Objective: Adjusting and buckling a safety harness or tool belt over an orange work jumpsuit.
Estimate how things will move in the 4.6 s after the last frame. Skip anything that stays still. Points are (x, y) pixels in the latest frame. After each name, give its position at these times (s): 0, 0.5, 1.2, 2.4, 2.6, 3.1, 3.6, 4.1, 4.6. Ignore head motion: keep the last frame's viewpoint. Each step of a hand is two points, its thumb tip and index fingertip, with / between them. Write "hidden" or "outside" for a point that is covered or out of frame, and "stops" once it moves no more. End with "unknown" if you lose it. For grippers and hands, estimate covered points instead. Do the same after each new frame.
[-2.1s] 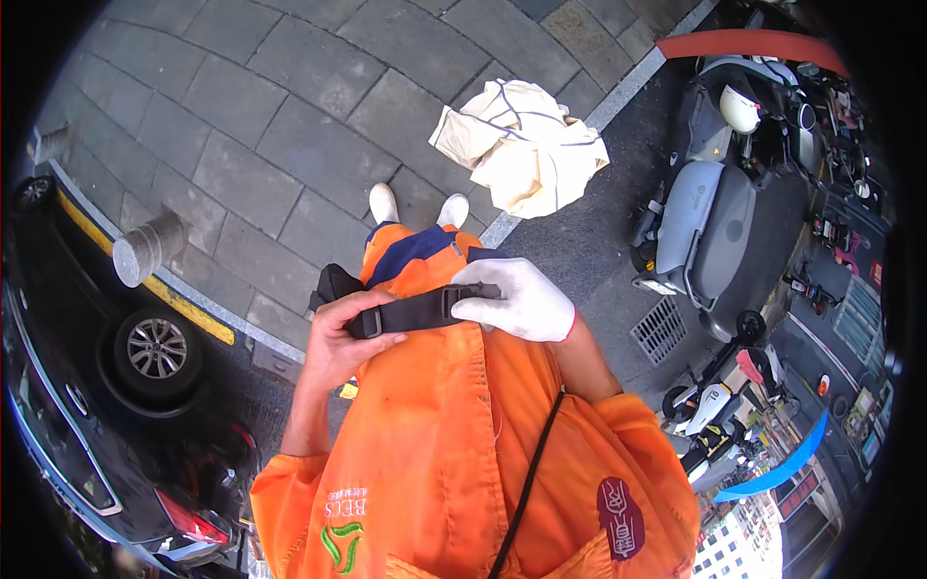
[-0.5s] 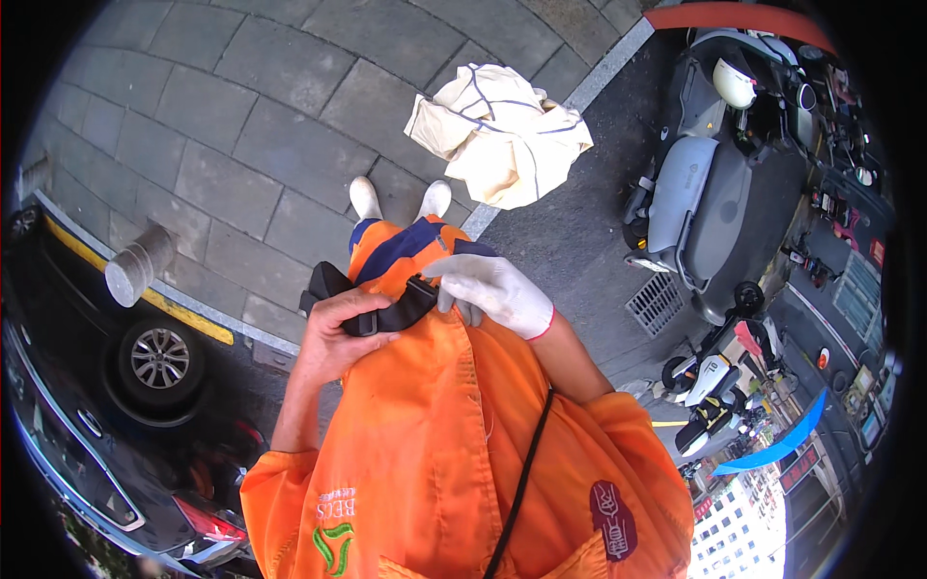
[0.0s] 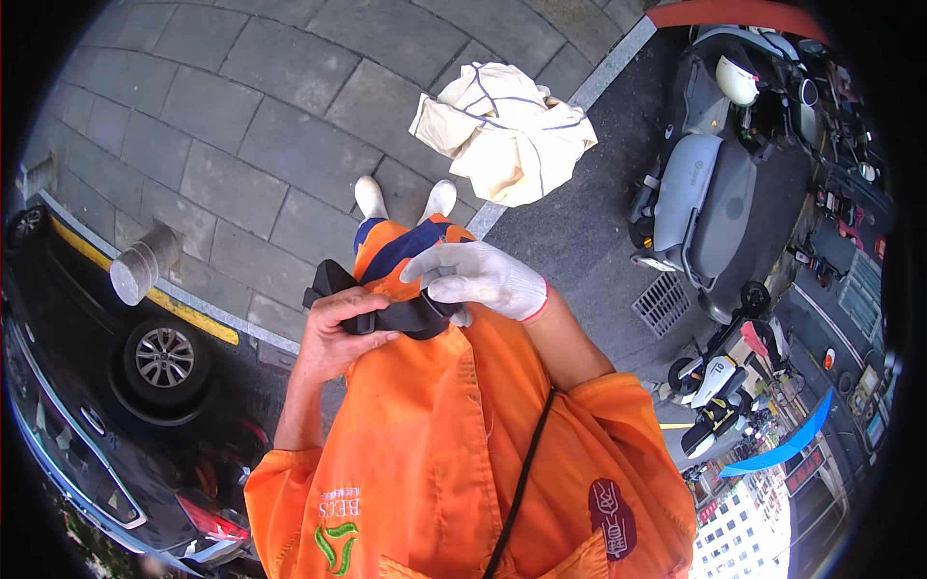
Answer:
black waist belt with pouch and buckle: (397, 314) (406, 327) (422, 339) (442, 277) (478, 265) (340, 282) (329, 304) (313, 314) (402, 301)
left hand: (395, 340)/(391, 303) (399, 347)/(394, 314) (413, 345)/(411, 325) (409, 279)/(418, 235) (477, 283)/(486, 251) (326, 292)/(350, 300) (294, 337)/(315, 359) (306, 349)/(317, 377) (277, 303)/(288, 329)
right hand: (431, 293)/(411, 280) (460, 311)/(441, 301) (495, 327)/(478, 315) (565, 286)/(550, 276) (531, 237)/(511, 233) (533, 372)/(521, 382) (526, 368)/(511, 376) (530, 347)/(512, 352) (514, 354)/(496, 349)

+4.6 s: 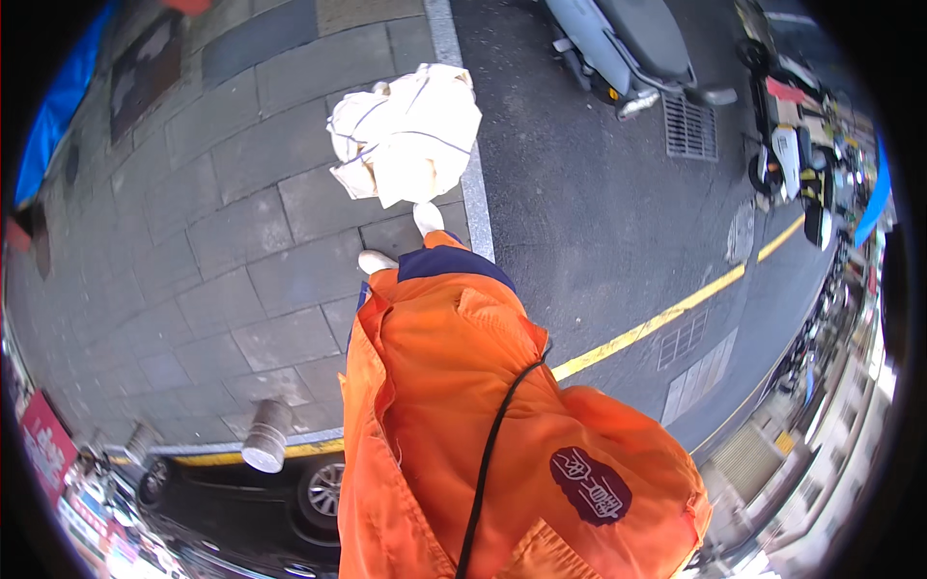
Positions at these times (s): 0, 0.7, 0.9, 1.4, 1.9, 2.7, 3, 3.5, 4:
black waist belt with pouch and buckle: (407, 341) (481, 275) (262, 434) (336, 363) (354, 338) (243, 346) (241, 395) (260, 440) (253, 447)
left hand: (319, 411)/(339, 422) (287, 410)/(304, 420) (273, 425)/(291, 434) (361, 366)/(321, 324) (360, 325)/(356, 333) (245, 345)/(260, 383) (244, 404)/(264, 433) (264, 456)/(288, 474) (261, 464)/(284, 482)
right hand: (570, 294)/(551, 302) (600, 196)/(588, 246) (402, 227)/(409, 269) (305, 326)/(305, 322) (351, 359)/(332, 342) (472, 345)/(463, 341) (496, 311)/(482, 306) (529, 321)/(540, 312) (482, 387)/(464, 380)

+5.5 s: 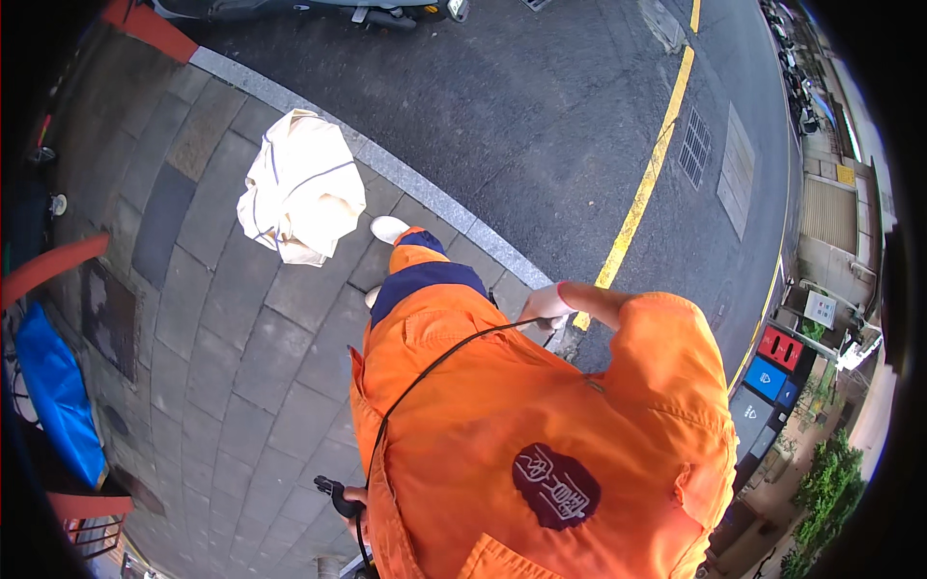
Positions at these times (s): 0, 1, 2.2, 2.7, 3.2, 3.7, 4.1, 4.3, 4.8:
black waist belt with pouch and buckle: (338, 495) (291, 506) (404, 253) (359, 331) (361, 344) (374, 350) (379, 360) (374, 357) (385, 358)
left hand: (343, 496)/(362, 502) (296, 523)/(317, 527) (346, 409)/(356, 394) (364, 376)/(364, 364) (352, 367)/(343, 360) (382, 367)/(366, 362) (393, 364)/(370, 367) (391, 366)/(368, 371) (389, 366)/(371, 359)
right hand: (515, 322)/(536, 330) (477, 354)/(492, 355) (387, 236)/(380, 260) (361, 339)/(344, 328) (341, 336)/(346, 339) (347, 344)/(359, 344) (348, 350)/(359, 355) (351, 348)/(362, 350) (356, 357)/(362, 356)

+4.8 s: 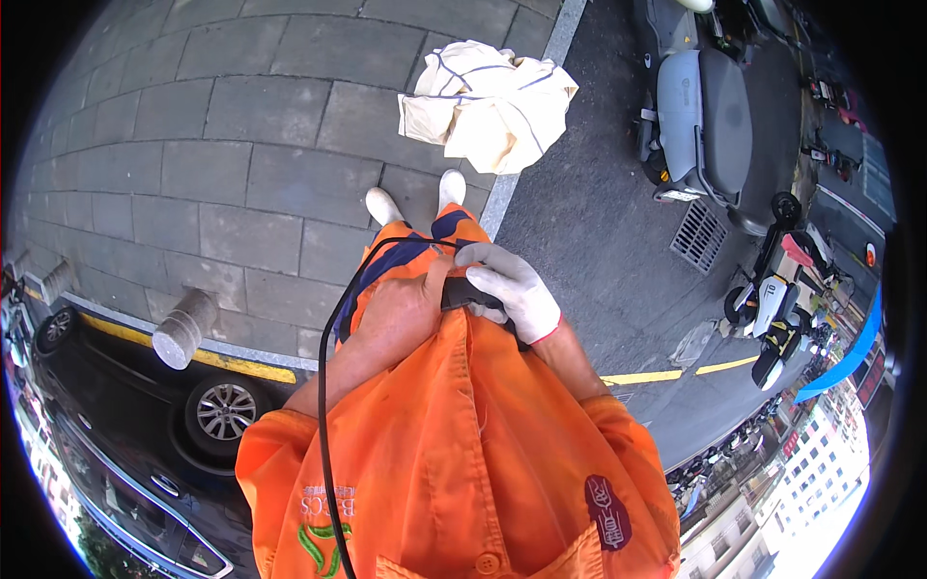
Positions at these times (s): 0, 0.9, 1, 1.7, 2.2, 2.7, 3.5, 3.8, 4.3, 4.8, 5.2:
black waist belt with pouch and buckle: (463, 292) (445, 316) (443, 315) (481, 320) (503, 323) (515, 313) (456, 300) (455, 318) (472, 315) (440, 319) (420, 340)
left hand: (438, 291)/(439, 270) (343, 366)/(352, 364) (347, 365)/(353, 363) (447, 326)/(452, 289) (475, 323)/(473, 307) (499, 339)/(497, 311) (369, 281)/(370, 280) (371, 377)/(379, 372) (459, 386)/(457, 379) (419, 389)/(421, 375) (347, 371)/(349, 371)
right hand: (474, 271)/(458, 268) (539, 342)/(533, 322) (539, 340)/(533, 321) (528, 324)/(518, 318) (529, 344)/(517, 311) (536, 307)/(517, 292) (559, 301)/(548, 292) (567, 314)/(558, 311) (572, 293)/(575, 290) (567, 308)/(573, 305) (567, 328)/(575, 325)

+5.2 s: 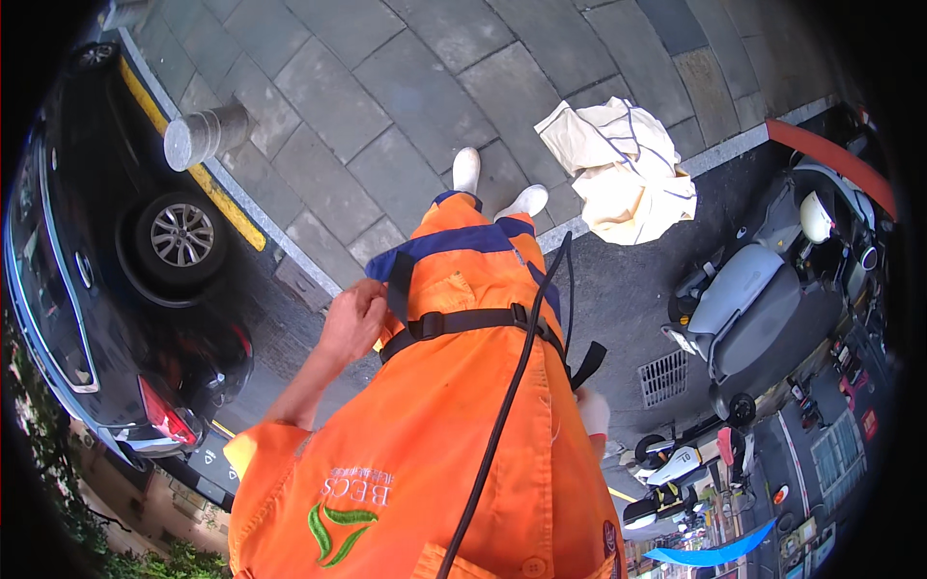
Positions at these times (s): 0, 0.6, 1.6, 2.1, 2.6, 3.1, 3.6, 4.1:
black waist belt with pouch and buckle: (463, 320) (484, 314) (446, 269) (423, 319) (505, 309) (486, 323) (509, 316) (499, 316)
left hand: (388, 305)/(384, 304) (388, 226)/(402, 253) (358, 129)/(358, 168) (274, 252)/(284, 278) (531, 39)/(535, 80) (377, 298)/(383, 325) (444, 249)/(451, 252) (418, 319)/(433, 318)
right hand: (573, 388)/(577, 389) (554, 304)/(556, 290) (437, 300)/(459, 275) (450, 340)/(474, 332) (493, 330)/(500, 309) (507, 340)/(508, 300) (561, 300)/(563, 274) (555, 325)/(565, 288)

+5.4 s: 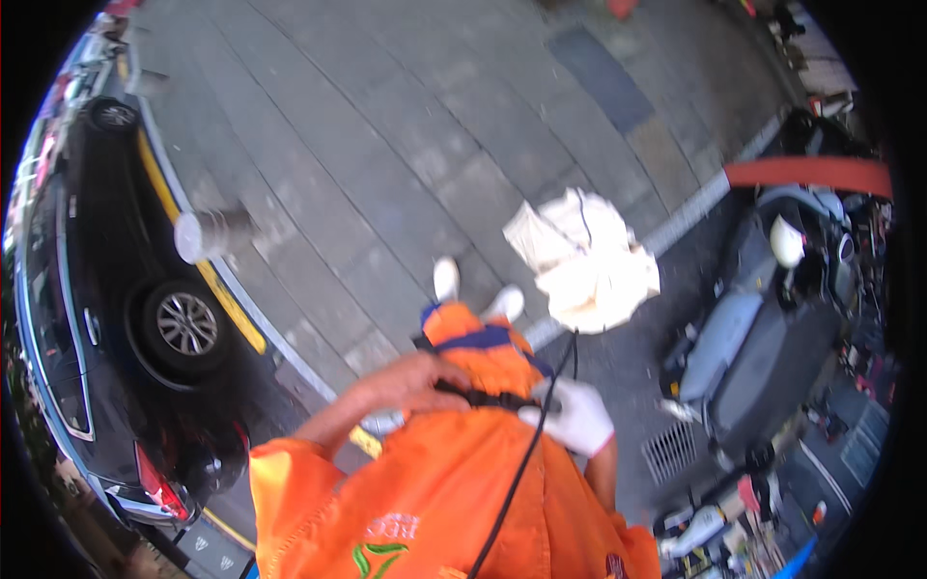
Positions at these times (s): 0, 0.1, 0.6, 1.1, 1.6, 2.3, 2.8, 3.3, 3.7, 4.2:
black waist belt with pouch and buckle: (490, 400) (489, 393) (477, 379) (449, 374) (427, 373) (478, 397) (450, 389) (432, 387) (464, 362) (500, 329)
left hand: (464, 409)/(465, 391) (467, 402)/(468, 388) (456, 393)/(464, 379) (417, 378)/(421, 367) (387, 375)/(374, 353) (476, 412)/(482, 392) (448, 402)/(448, 383) (428, 396)/(426, 377) (461, 376)/(455, 354) (474, 353)/(467, 320)
right hand: (523, 413)/(538, 397) (522, 407)/(537, 391) (497, 389)/(511, 372) (467, 382)/(480, 372) (470, 390)/(481, 371) (485, 415)/(496, 391) (447, 410)/(463, 385) (430, 404)/(439, 383) (467, 382)/(472, 348) (504, 341)/(505, 318)

